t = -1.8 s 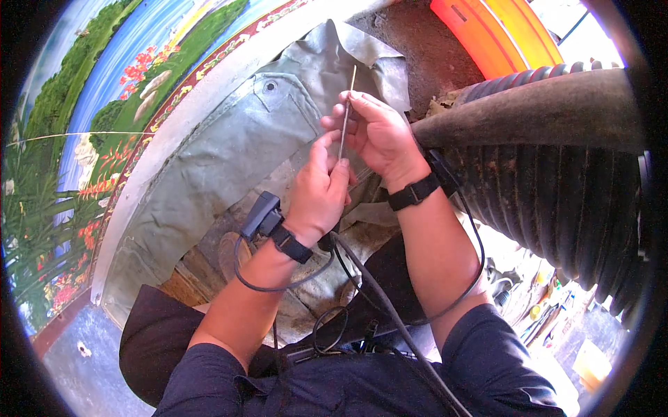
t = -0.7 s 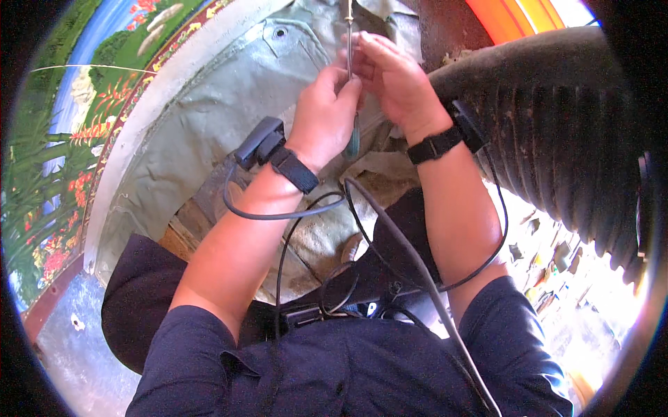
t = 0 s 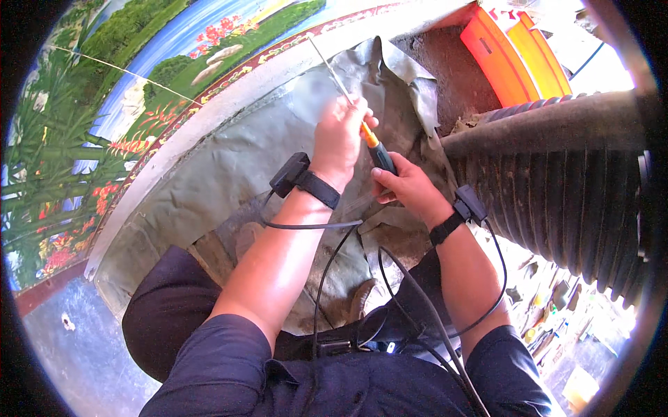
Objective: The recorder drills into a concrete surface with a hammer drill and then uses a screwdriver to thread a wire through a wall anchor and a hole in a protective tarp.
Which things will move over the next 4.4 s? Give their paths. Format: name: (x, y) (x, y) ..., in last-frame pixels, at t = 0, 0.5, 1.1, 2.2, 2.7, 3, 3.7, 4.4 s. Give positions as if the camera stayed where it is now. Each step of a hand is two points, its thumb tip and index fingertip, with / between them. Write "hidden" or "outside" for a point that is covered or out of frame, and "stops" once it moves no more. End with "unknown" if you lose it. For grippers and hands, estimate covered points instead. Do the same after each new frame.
screwdriver with yellow and teal handle: (361, 123) (346, 150) (324, 148) (306, 150) (305, 150) (304, 150) (318, 144) (317, 145)
thin metal wire pin: (317, 51) (306, 75) (298, 94) hidden hidden hidden (300, 91) (297, 90)
left hand: (356, 99)/(363, 104) (307, 92)/(317, 93) (303, 97)/(309, 97) (302, 97)/(310, 99) (302, 99)/(310, 101) (302, 100)/(310, 101) (303, 94)/(310, 96) (300, 92)/(307, 95)
right hand: (373, 172)/(373, 167) (358, 188)/(361, 188) (330, 175)/(333, 185) (311, 99)/(313, 79) (310, 97)/(305, 81) (311, 96)/(310, 81) (327, 152)/(332, 150) (321, 159)/(323, 161)

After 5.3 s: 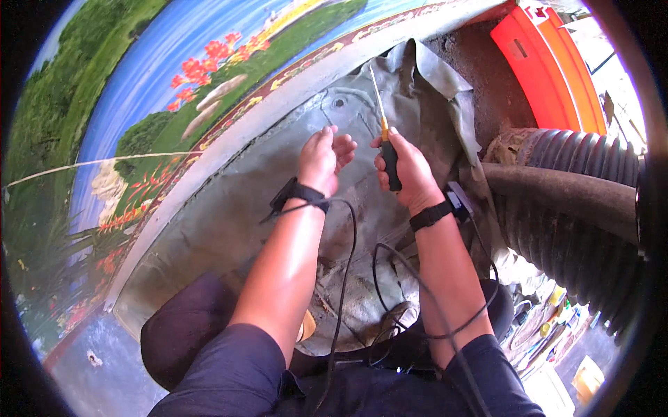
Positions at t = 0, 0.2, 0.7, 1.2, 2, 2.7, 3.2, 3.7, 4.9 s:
screwdriver with yellow and teal handle: (384, 125) (403, 141) (388, 106) (392, 112) (358, 130) (368, 181) (367, 177) (365, 176) (353, 172)
thin metal wire pin: (326, 117) hidden hidden hidden hidden (314, 119) (320, 116) (320, 116) (313, 111)
left hand: (328, 129)/(337, 130) (322, 132)/(326, 135) (303, 120)/(297, 101) (310, 122)/(301, 105) (355, 139)/(363, 142) (307, 111)/(313, 110) (313, 115)/(319, 116) (312, 113)/(319, 114) (323, 117)/(329, 121)
right hand: (393, 130)/(376, 147) (393, 152)/(386, 164) (384, 124)/(389, 108) (395, 132)/(400, 121) (353, 156)/(367, 140) (378, 205)/(374, 186) (377, 202)/(374, 182) (376, 202)/(372, 182) (361, 197)/(361, 191)

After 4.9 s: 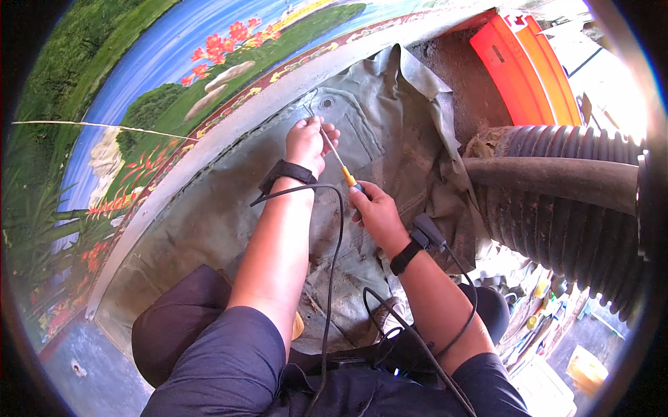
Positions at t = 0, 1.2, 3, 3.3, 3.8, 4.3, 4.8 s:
left hand: (317, 117)/(322, 121) (309, 118)/(316, 124) (311, 103)/(316, 104) stops
right hand: (352, 192)/(351, 188) (340, 186)/(336, 189) (340, 186)/(337, 191) (344, 182)/(334, 193) (352, 187)/(343, 200) (350, 184)/(346, 195) (347, 183)/(340, 198)

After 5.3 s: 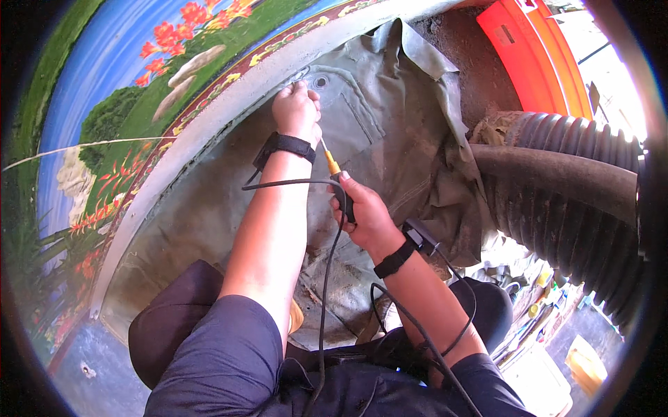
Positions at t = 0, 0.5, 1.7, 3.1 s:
right hand: (344, 178)/(338, 188) (346, 173)/(334, 190) (343, 175)/(352, 178) (345, 174)/(338, 190)

